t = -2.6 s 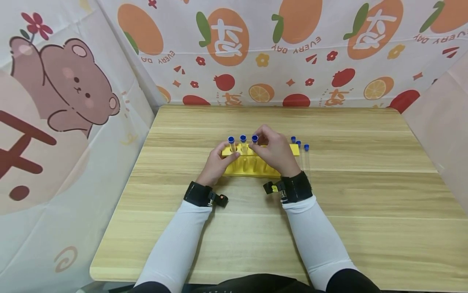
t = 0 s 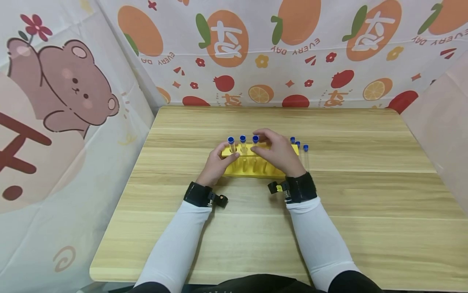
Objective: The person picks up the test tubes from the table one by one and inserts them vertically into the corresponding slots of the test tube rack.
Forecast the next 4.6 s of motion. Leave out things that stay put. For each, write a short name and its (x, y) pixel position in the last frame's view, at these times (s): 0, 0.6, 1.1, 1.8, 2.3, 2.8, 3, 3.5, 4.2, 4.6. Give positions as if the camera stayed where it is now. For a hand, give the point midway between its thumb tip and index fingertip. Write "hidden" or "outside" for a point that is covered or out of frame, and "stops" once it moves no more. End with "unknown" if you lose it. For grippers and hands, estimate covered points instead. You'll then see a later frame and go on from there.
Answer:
right hand: (240, 141) (258, 133) (282, 127) (300, 137) (298, 144) (296, 147) (295, 147) stops

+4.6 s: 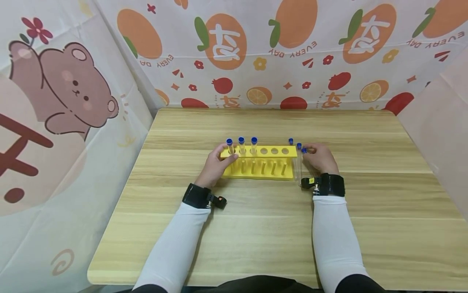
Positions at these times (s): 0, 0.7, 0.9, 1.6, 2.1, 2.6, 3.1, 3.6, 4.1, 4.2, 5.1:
clear test tube with blue cap: (308, 166) (311, 166) (311, 165) (311, 160) (312, 154) (311, 150) (307, 148) (302, 145) (298, 141) (297, 140) (284, 135)
right hand: (292, 151) (294, 153) (294, 152) (296, 141) (299, 132) (301, 125) (296, 123) (290, 123) (289, 120) (289, 120) (279, 118)

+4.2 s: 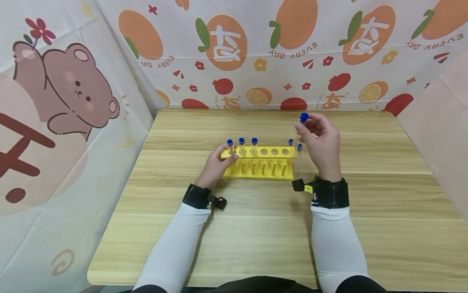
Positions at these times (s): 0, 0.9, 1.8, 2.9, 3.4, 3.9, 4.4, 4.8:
clear test tube with blue cap: (297, 140) (284, 135) (273, 137) (270, 139) (268, 141) (267, 144) stops
right hand: (289, 120) (279, 119) (266, 123) (260, 127) (259, 128) (256, 131) (254, 133) (253, 134)

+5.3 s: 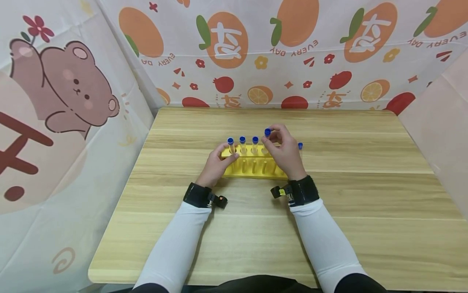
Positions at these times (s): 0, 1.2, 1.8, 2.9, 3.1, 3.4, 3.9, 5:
right hand: (252, 134) (252, 136) (252, 139) (251, 142) (251, 141) (250, 140) (251, 132) (293, 115)

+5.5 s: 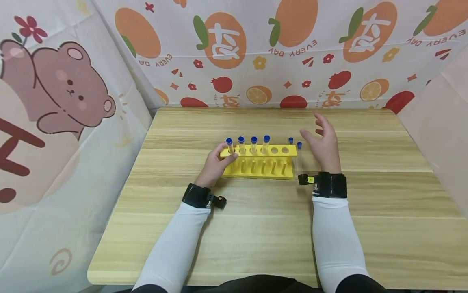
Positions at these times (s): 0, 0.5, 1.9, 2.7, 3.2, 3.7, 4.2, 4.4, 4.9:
clear test tube with blue cap: (299, 163) (299, 163) (299, 163) (301, 165) (302, 165) (304, 164) (305, 162) (306, 161) (308, 159)
right hand: (296, 119) (294, 127) (284, 149) (285, 152) (285, 155) (286, 153) (287, 151) (288, 148) (293, 141)

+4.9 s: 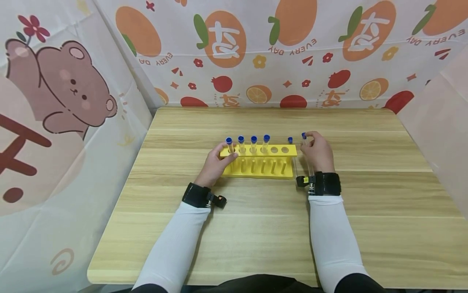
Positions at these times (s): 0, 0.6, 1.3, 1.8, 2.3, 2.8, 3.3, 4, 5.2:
clear test tube with blue cap: (308, 156) (310, 153) (311, 149) (312, 145) (311, 142) (310, 139) (308, 137) (305, 134) (296, 132)
right hand: (292, 140) (294, 136) (298, 131) (296, 130) (295, 127) (293, 126) (293, 122) (294, 119) (285, 118)

